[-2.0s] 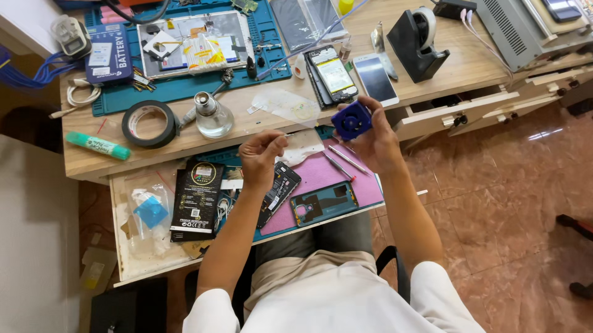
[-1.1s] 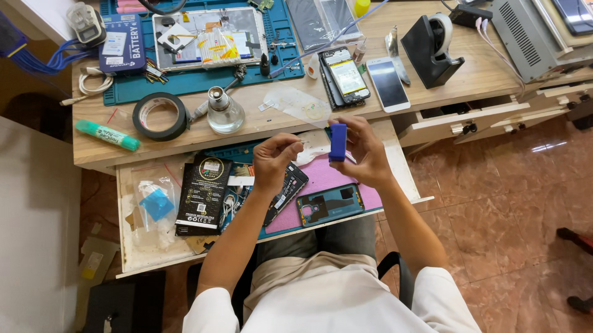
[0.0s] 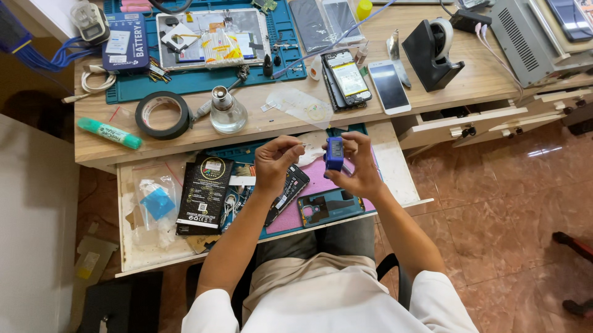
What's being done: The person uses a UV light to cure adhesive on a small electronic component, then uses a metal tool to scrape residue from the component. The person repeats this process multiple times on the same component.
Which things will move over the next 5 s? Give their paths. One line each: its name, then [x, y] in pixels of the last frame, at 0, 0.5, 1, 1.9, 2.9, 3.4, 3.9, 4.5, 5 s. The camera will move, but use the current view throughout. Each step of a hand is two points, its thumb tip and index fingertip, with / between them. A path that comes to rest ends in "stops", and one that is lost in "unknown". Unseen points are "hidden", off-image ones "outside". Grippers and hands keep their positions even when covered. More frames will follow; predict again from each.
blue and yellow UV curing lamp: [335, 154] [335, 148] [318, 141] [315, 141] stops
right hand: [325, 174]/[341, 136] [334, 160]/[336, 124] [322, 143]/[305, 124] [317, 142]/[301, 123] [312, 141]/[299, 123] [311, 141]/[298, 123] [312, 141]/[299, 123] [314, 141]/[302, 123] [316, 143]/[304, 123]

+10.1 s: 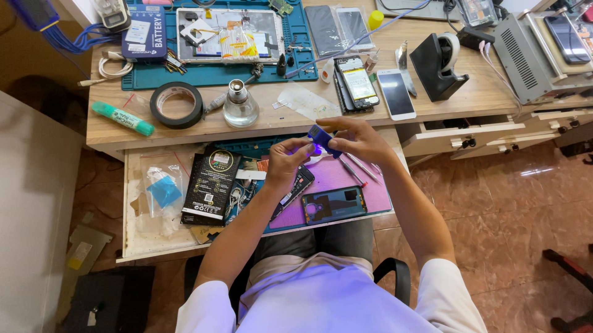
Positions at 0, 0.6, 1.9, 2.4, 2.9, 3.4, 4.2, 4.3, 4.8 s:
blue and yellow UV curing lamp: [324, 140] [334, 144] [329, 165] stops
tiny electronic component: [316, 146] [314, 144] [316, 139] [318, 144] [322, 145] [311, 141] [297, 130] stops
silver metal scraping knife: [362, 168] [362, 168] [362, 168] [362, 168] [362, 168] [362, 168] [378, 135] [357, 129] [335, 127]
left hand: [315, 146]/[313, 140] [313, 145]/[312, 140] [316, 142]/[314, 138] [325, 149]/[328, 147] [325, 154]/[316, 133] [308, 141]/[308, 139] [293, 129]/[292, 128] stops
right hand: [328, 142]/[316, 119] [334, 160]/[330, 122] [324, 150]/[324, 139] [324, 151]/[320, 140] [326, 148]/[325, 141] [379, 139]/[379, 131] [359, 130]/[366, 128] [340, 124]/[340, 118] [324, 121]/[325, 119]

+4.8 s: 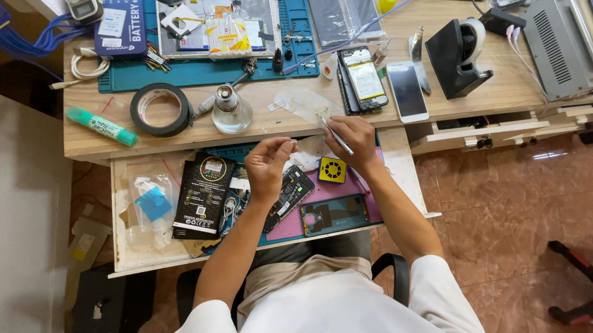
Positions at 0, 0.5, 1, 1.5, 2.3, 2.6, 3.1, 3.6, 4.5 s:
silver metal scraping knife: [337, 137] [338, 134] [342, 162] stops
left hand: [291, 143]/[291, 139] [291, 143]/[290, 138] [295, 150]/[291, 144] [298, 153]/[293, 147] stops
right hand: [325, 128]/[326, 126] [324, 125]/[327, 121] [333, 154]/[331, 147] [334, 155]/[330, 154] [331, 150]/[329, 155] stops

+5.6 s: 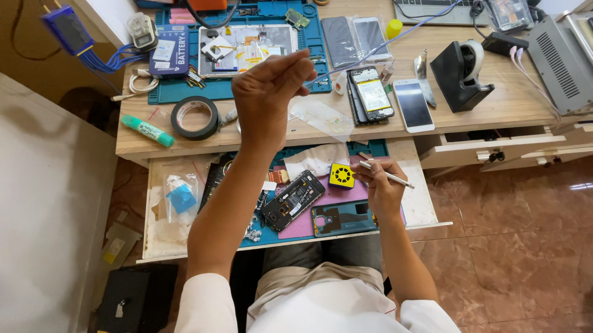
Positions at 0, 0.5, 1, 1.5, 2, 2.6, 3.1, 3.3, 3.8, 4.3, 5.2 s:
tiny electronic component: [315, 58] [334, 64] [337, 164] [331, 163] [330, 163] [329, 164] [329, 163] [327, 161] [343, 63] [357, 53] [340, 94]
silver metal scraping knife: [386, 174] [399, 178] [395, 191] [370, 178] [368, 176] [366, 176] [367, 177] [374, 179] [391, 190] [398, 191] [399, 191]
left hand: [307, 67]/[306, 54] [327, 73]/[327, 60] [339, 169]/[337, 163] [327, 166]/[327, 160] [327, 167]/[326, 160] [326, 167]/[324, 160] [325, 166]/[324, 161] [324, 163]/[323, 158] [335, 69]/[333, 56] [346, 62]/[344, 49] [334, 102]/[332, 92]
right hand: [373, 164]/[369, 168] [384, 168]/[380, 168] [380, 185]/[371, 178] [353, 174]/[352, 169] [352, 170]/[352, 169] [349, 171]/[349, 169] [351, 172]/[350, 170] [361, 171]/[358, 171] [377, 179]/[374, 177] [383, 179]/[380, 175] [380, 181]/[379, 175]

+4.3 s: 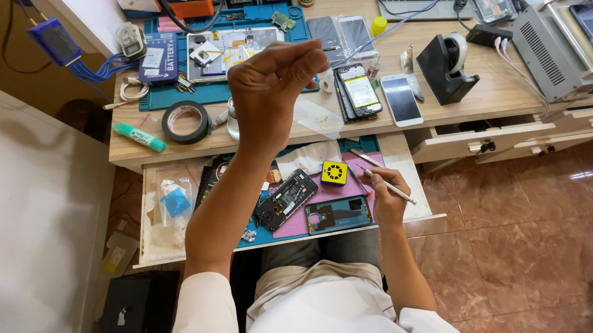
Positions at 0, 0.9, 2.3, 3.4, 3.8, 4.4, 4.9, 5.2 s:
blue and yellow UV curing lamp: [334, 173] [334, 173] [334, 173] [323, 153] [307, 156] stops
tiny electronic component: [329, 49] [317, 91] [287, 152] [308, 162] [305, 162] stops
silver metal scraping knife: [387, 185] [387, 185] hidden [345, 183] stops
left hand: [319, 59]/[317, 46] [312, 99]/[310, 89] [285, 154]/[284, 149] [308, 166]/[306, 161] stops
right hand: [373, 175]/[370, 171] [371, 177]/[369, 171] [335, 189]/[332, 162] [331, 168]/[327, 133] [320, 169]/[307, 128] [318, 165]/[304, 124] stops

